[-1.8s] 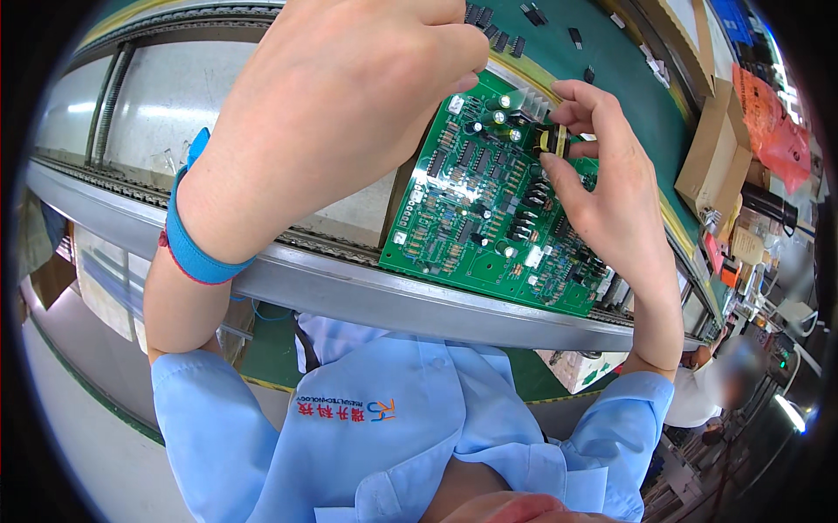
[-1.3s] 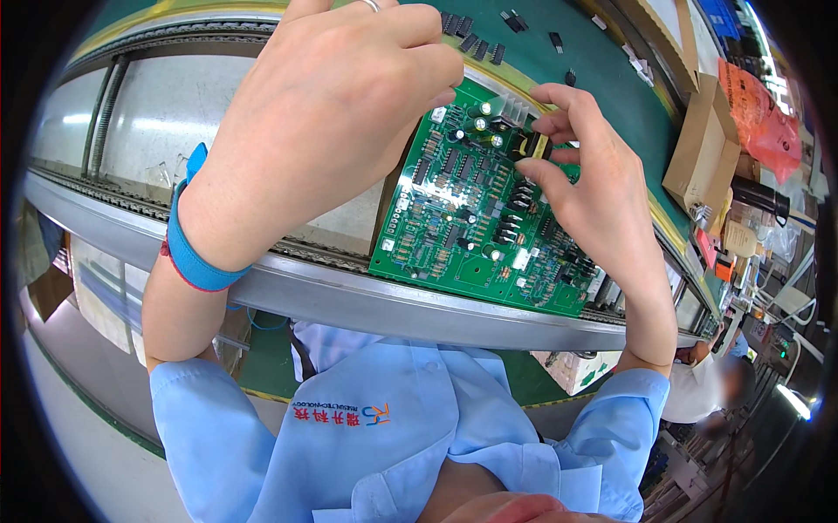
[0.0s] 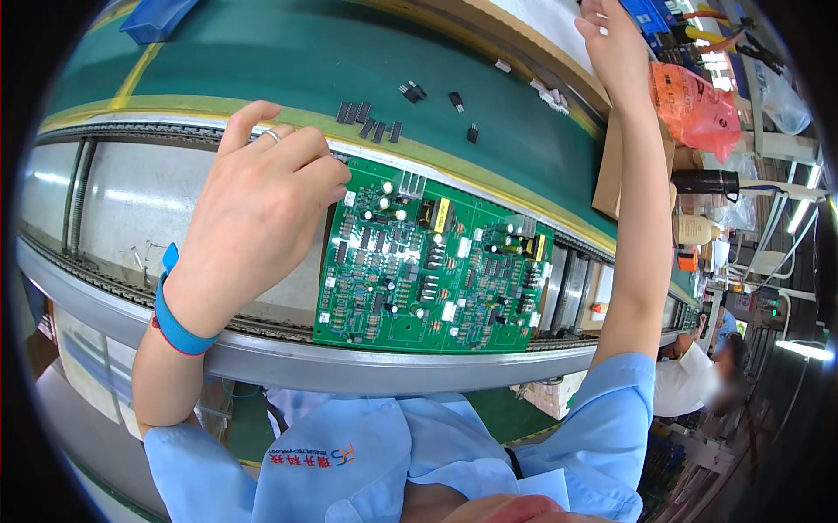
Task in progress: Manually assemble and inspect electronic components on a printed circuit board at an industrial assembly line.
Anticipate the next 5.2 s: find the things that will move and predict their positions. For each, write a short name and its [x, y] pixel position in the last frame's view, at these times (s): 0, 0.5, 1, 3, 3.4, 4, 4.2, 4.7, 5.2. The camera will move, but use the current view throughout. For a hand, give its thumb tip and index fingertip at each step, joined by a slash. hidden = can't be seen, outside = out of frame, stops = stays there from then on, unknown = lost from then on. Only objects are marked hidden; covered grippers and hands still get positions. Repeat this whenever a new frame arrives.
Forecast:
green circuit board: [432, 264] [432, 264] [432, 264] [432, 264] [432, 264] [432, 264] [432, 264] [432, 264] [488, 280]
yellow and black transformer: hidden outside [567, 129] [410, 330] stops
yellow and black transformer: hidden hidden hidden hidden [594, 211] [513, 333] stops
left hand: [320, 186]/[324, 191] [307, 199]/[317, 188] [323, 159]/[318, 164] [337, 172]/[338, 176] [350, 239]/[359, 236] [318, 162]/[314, 150] [323, 166]/[321, 154] [323, 188]/[318, 180] [393, 235]/[401, 232]
right hand: [575, 19]/outside outside [547, 206]/[554, 149] unknown

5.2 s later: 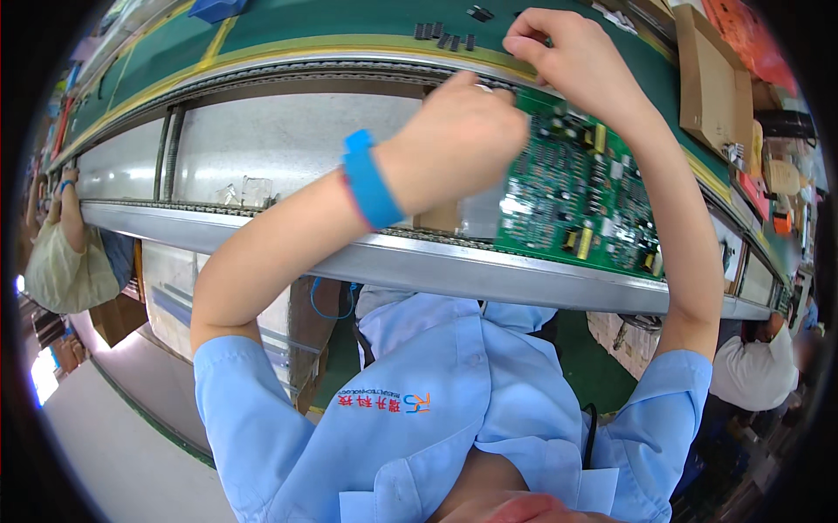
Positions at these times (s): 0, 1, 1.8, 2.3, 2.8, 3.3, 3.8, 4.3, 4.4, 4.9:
green circuit board: [583, 190] [624, 200] stops
black IC chip: hidden [492, 43] [673, 267] [662, 271] [662, 276] [661, 277] [663, 276] hidden hidden hidden
black IC chip: [470, 42] [470, 42] [470, 42] [470, 42] [470, 42] [470, 42] [470, 42] [470, 42] [470, 42] [491, 40]
left hand: [483, 142]/[490, 139] [448, 174]/[445, 164] [435, 203]/[452, 193] [428, 195]/[442, 186] [416, 197]/[432, 188] [418, 197]/[434, 186] [418, 190]/[433, 179] [434, 197]/[442, 187] [434, 193]/[442, 186] [426, 191]/[444, 185]
right hand: [513, 45]/[520, 44] [510, 44]/[523, 48] [676, 266]/[678, 268] [667, 271]/[668, 275] [666, 277]/[668, 279] [667, 276]/[669, 278] [670, 271]/[676, 282] [606, 152]/[609, 130] [547, 96]/[548, 75] [496, 54]/[489, 29]

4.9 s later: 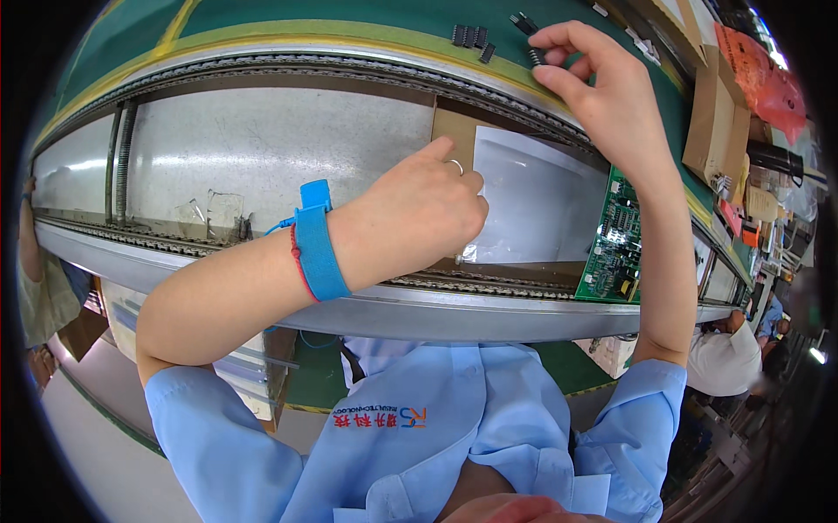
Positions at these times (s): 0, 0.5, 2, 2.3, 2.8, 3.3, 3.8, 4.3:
black IC chip: [536, 58] [542, 71] [609, 285] [604, 283] stops
left hand: [436, 217]/[456, 211] [436, 211]/[453, 207] [411, 223]/[437, 208] [406, 232]/[432, 218] [399, 233]/[433, 217] [391, 227]/[427, 213] [390, 226]/[426, 212] unknown
right hand: [539, 76]/[535, 45] [556, 71]/[564, 64] [613, 288]/[615, 291] stops

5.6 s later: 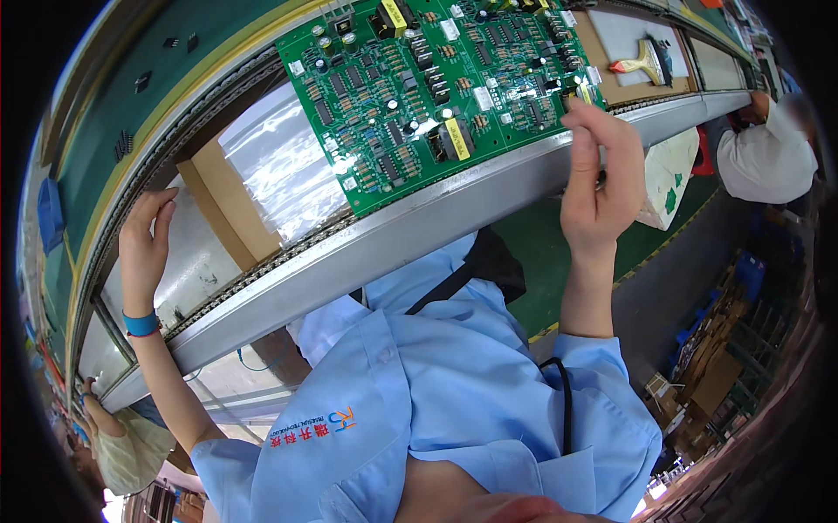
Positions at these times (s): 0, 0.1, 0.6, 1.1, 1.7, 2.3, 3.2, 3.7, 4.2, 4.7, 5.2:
green circuit board: [443, 89] [443, 88] [448, 87] [443, 83] [443, 76] [437, 75] [437, 75] [437, 75] [454, 78] [557, 47] [655, 42]
left hand: [167, 205]/[170, 194] [164, 205]/[167, 193] [161, 210]/[162, 200] [156, 213]/[157, 204] [161, 211]/[162, 200] [159, 210]/[159, 199] [157, 211]/[158, 201] [157, 211]/[158, 201] [161, 214]/[161, 203] [161, 219]/[160, 210] [165, 215]/[165, 210]
right hand: [557, 135]/[554, 117] [576, 128]/[582, 108] [579, 125]/[610, 100] [582, 116]/[587, 100] [593, 116]/[594, 96] [596, 126]/[599, 104] [359, 245]/[340, 205] [348, 232]/[336, 206] [349, 231]/[338, 213] [479, 155]/[479, 140] [623, 91]/[619, 84]

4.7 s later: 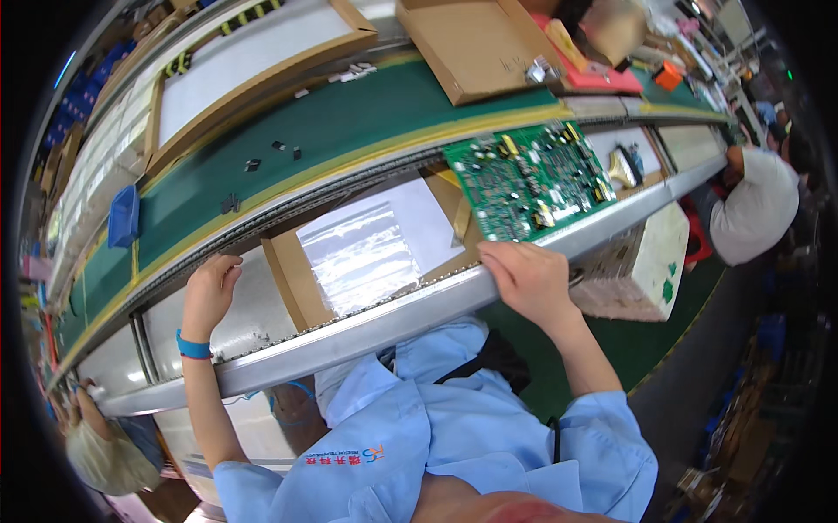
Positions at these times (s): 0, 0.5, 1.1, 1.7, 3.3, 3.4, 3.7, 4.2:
green circuit board: [528, 180] [606, 154] [660, 149] [660, 140] stops
small aluminium heat sink: hidden hidden hidden [538, 81] [441, 86] [439, 87] [431, 86] [430, 79]
left hand: [235, 270]/[236, 263] [241, 268]/[241, 264] [261, 262]/[261, 256] [316, 259]/[318, 254] [316, 264]/[316, 258] stops
right hand: [486, 261]/[485, 250] [595, 203]/[592, 197] [626, 124]/[626, 118] [563, 72]/[561, 75] [465, 78]/[451, 66] [460, 80]/[448, 67] [450, 90]/[436, 72] [478, 63]/[480, 49]

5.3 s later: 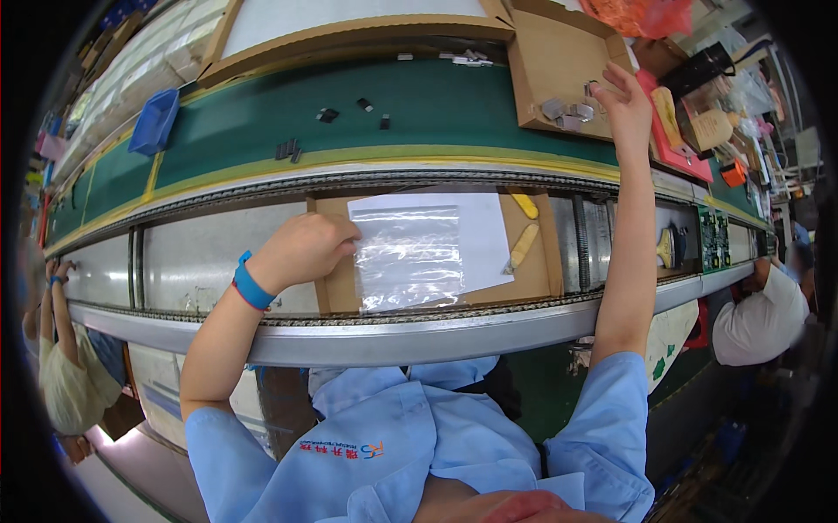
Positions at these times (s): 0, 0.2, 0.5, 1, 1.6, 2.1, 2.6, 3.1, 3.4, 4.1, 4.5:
small aluminium heat sink: [592, 89] [616, 104] [608, 128] hidden hidden [611, 132] hidden hidden hidden hidden hidden
left hand: [350, 250]/[351, 241] [348, 255]/[352, 245] [351, 261]/[354, 250] [347, 267]/[347, 254] [348, 267]/[348, 252] [346, 266]/[347, 251] [349, 264]/[353, 250] stops
right hand: [592, 85]/[606, 63] [614, 100]/[631, 82] [616, 118]/[631, 96] [602, 120]/[608, 94] [579, 132]/[599, 92] [619, 161]/[628, 130] [587, 138]/[589, 133] [589, 139]/[596, 136] [590, 136]/[594, 132] [597, 138]/[600, 135] [599, 134]/[598, 133]

